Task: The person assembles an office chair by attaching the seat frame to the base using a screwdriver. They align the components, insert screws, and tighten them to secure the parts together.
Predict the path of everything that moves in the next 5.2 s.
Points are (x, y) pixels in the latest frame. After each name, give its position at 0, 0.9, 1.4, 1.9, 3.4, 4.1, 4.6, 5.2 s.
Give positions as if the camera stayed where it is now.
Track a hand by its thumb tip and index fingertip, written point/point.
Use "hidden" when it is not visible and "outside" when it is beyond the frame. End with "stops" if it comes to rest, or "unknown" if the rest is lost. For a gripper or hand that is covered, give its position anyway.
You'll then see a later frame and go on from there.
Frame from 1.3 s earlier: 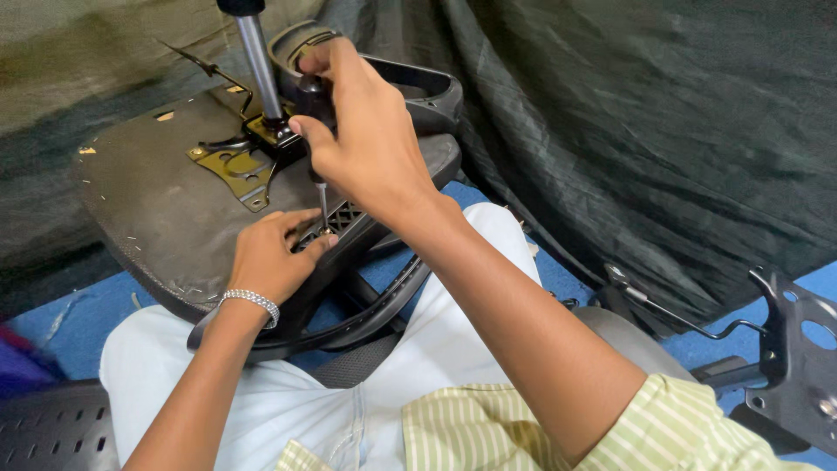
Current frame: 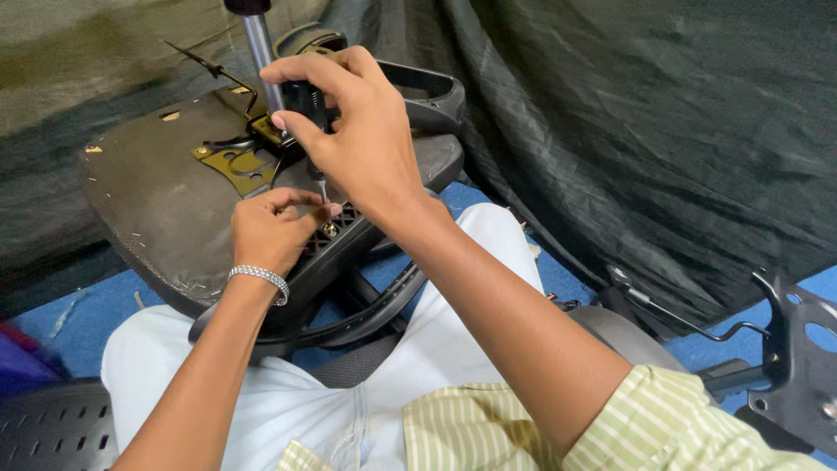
black-handled screwdriver: (311, 131) (310, 120) (315, 125) (326, 147) (326, 221) (329, 196) (332, 187) (340, 238)
small metal screw: (330, 230) (332, 230) (332, 234) (330, 237) (318, 236) hidden hidden (247, 226)
left hand: (334, 211)/(321, 207) (331, 211)/(323, 203) (328, 209)/(336, 195) (336, 214)/(322, 211) (302, 234)/(320, 214) (305, 234)/(314, 219) (289, 212)/(303, 224) (244, 198)/(278, 183)
right hand: (285, 124)/(277, 71) (311, 120)/(288, 53) (300, 114)/(288, 37) (312, 119)/(278, 56) (327, 237)/(351, 227) (318, 213)/(319, 202) (307, 202)/(314, 196) (354, 260)/(310, 226)

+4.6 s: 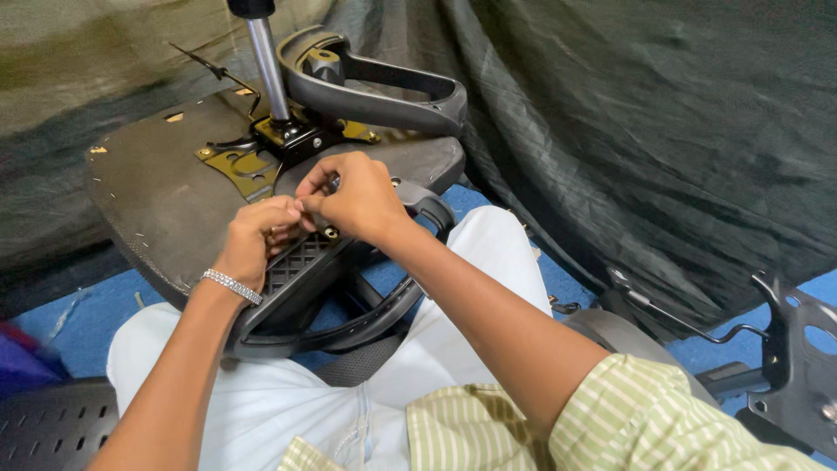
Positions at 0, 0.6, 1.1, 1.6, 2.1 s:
black-handled screwdriver: (330, 187) (338, 238) (334, 234) (470, 235) (493, 224)
black plastic loop armrest with lattice mount: (335, 276) (334, 278) (330, 277) (335, 285) (362, 270)
small metal screw: hidden (246, 225) (221, 226) hidden hidden
left hand: (287, 212)/(301, 224) (243, 198)/(277, 183) (215, 207)/(226, 202) (253, 219)/(272, 230) (360, 270)/(324, 242)
right hand: (304, 201)/(312, 196) (351, 259)/(308, 225) (345, 265)/(306, 226) (358, 262)/(312, 230) (381, 250)/(343, 216)

